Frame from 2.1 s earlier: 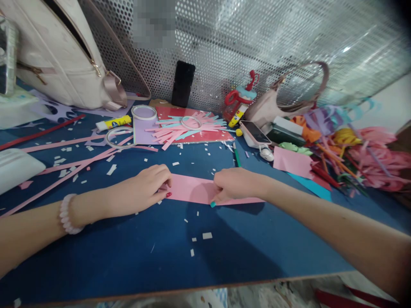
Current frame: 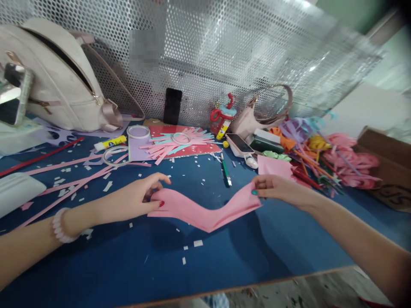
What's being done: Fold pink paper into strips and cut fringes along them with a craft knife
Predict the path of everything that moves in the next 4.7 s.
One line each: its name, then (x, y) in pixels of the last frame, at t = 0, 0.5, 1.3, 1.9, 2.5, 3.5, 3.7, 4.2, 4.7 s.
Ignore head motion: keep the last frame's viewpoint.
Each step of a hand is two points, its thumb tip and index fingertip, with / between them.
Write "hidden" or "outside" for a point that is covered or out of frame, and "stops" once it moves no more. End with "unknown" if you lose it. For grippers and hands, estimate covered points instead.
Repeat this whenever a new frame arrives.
wide pink paper sheet: (207, 218) (199, 199) (174, 219) (175, 225) (173, 216) (172, 215) (173, 215) (172, 214) (175, 221)
green craft knife: (225, 170) (225, 170) (223, 163) (234, 183) (231, 269) (234, 263) (233, 259) (215, 236) (222, 242)
left hand: (160, 201)/(169, 187) (163, 258)/(197, 223) (167, 226)/(182, 225) (179, 242)/(185, 210) (207, 286)/(211, 237) (213, 301)/(218, 251) (215, 307)/(218, 250) outside/(217, 251) (208, 292)/(202, 233)
right hand: (252, 194)/(251, 192) (193, 142)/(183, 144) (222, 165)/(223, 157) (238, 188)/(227, 178) (258, 279)/(233, 274) (265, 277)/(235, 265) (259, 272)/(233, 262) (231, 247)/(214, 239) (240, 248)/(221, 244)

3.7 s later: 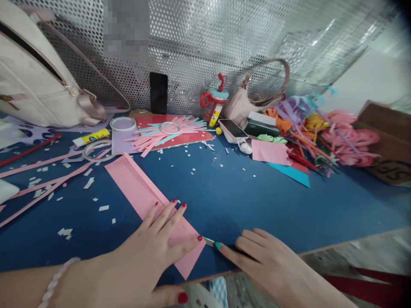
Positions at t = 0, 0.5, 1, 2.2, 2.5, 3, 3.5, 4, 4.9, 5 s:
wide pink paper sheet: (154, 208) (154, 207) (158, 214) (164, 226) (167, 227) (165, 227) (166, 224) (176, 227) (176, 220) (176, 220)
green craft knife: (218, 246) (201, 225) (207, 230) (193, 221) (190, 220) (175, 209) (167, 202) (169, 205) (133, 187) (132, 187)
left hand: (193, 297)/(202, 239) (194, 301)/(201, 240) (186, 283)/(187, 224) outside/(197, 244) (171, 270)/(176, 213) (161, 275)/(177, 220) (176, 286)/(180, 222) (160, 261)/(168, 207) (161, 247)/(153, 194) (159, 246)/(148, 194)
right hand: (244, 258)/(219, 249) (218, 235)/(201, 228) (226, 235)/(207, 233) (212, 226)/(197, 223) (211, 225)/(195, 221) (198, 212)/(184, 210) (194, 206)/(179, 204) (197, 203)/(181, 205) (168, 187)/(156, 187) (168, 186)/(155, 187)

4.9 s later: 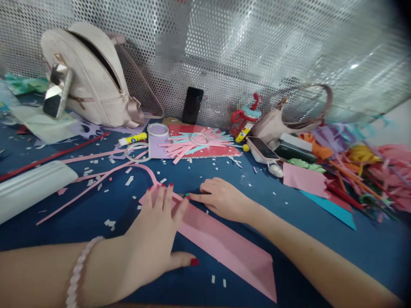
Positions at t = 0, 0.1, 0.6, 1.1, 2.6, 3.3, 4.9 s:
wide pink paper sheet: (207, 234) (207, 235) (207, 235) (210, 234) (201, 218) (201, 218) (205, 204)
green craft knife: (187, 196) (186, 197) (171, 188) (169, 177) (215, 173) (215, 173) (220, 178)
narrow pink paper strip: hidden hidden hidden hidden (194, 173) (189, 142) hidden
thin white tape ring: (198, 139) (198, 139) (198, 139) (198, 139) (198, 139) (197, 127) (199, 138)
left hand: (194, 261)/(185, 203) (191, 259)/(179, 202) (188, 261)/(177, 206) (182, 220)/(178, 196) (176, 175)/(175, 183) (184, 150)/(182, 147) (201, 176)/(204, 181)
right hand: (201, 198)/(188, 196) (201, 197)/(187, 196) (186, 191)/(174, 188) (186, 181)/(174, 178) (214, 171)/(210, 174) (200, 132)/(200, 131) (228, 186)/(213, 171)

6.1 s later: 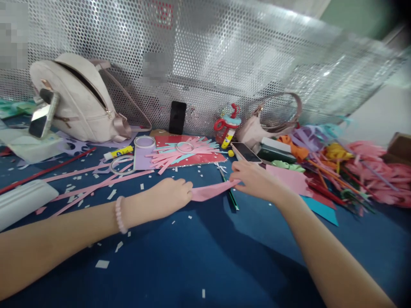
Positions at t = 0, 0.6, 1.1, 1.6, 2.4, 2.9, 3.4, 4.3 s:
wide pink paper sheet: (200, 193) (195, 203) (204, 204) (209, 198) stops
left hand: (180, 194)/(183, 201) (158, 222)/(157, 221) (158, 222)/(159, 225) (157, 213)/(156, 221) (158, 246)/(164, 221) (153, 254)/(164, 226) unknown
right hand: (233, 181)/(232, 186) (204, 210)/(201, 217) (190, 218)/(188, 222) (178, 210)/(178, 219) (172, 212)/(179, 217) (172, 212)/(184, 214) (172, 213)/(182, 216) (170, 213)/(180, 216)

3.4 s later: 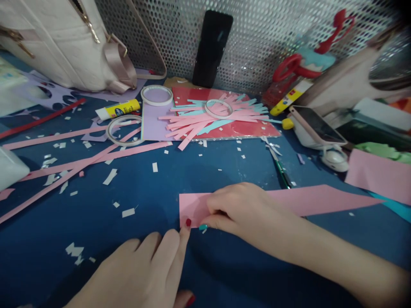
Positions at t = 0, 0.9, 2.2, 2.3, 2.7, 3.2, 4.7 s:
wide pink paper sheet: (270, 201) (270, 201) (268, 218) (268, 216) (269, 219) (271, 218) (293, 246)
right hand: (200, 219)/(216, 224) (198, 221)/(212, 226) (196, 262)/(184, 245) (200, 277)/(183, 252) (205, 275)/(178, 244) (221, 282)/(189, 252) (175, 244)/(182, 241)

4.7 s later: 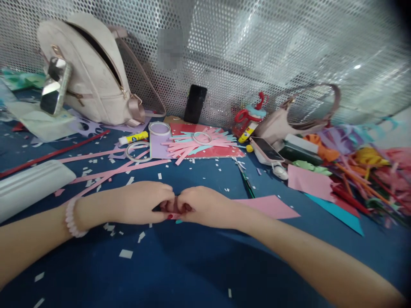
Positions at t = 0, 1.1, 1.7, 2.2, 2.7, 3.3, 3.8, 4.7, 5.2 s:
wide pink paper sheet: (239, 206) (212, 210) (215, 210) (220, 211) (223, 212) (198, 215) (185, 210) (185, 206) (184, 207)
green craft knife: (247, 183) (247, 183) (247, 183) (247, 183) (247, 183) (247, 183) (241, 206) (222, 288) outside
left hand: (165, 213)/(164, 214) (168, 215)/(156, 213) (168, 215)/(156, 212) (168, 215)/(157, 213) (167, 216)/(156, 215) (176, 217)/(189, 221) (178, 229)/(198, 225) (185, 272)/(205, 223) (188, 270)/(205, 223)
right hand: (178, 218)/(182, 217) (220, 223)/(230, 211) (250, 222)/(260, 213) (275, 221)/(287, 219) (280, 216)/(283, 217) (230, 146)/(218, 149) (198, 155)/(190, 146) outside/(224, 301) outside

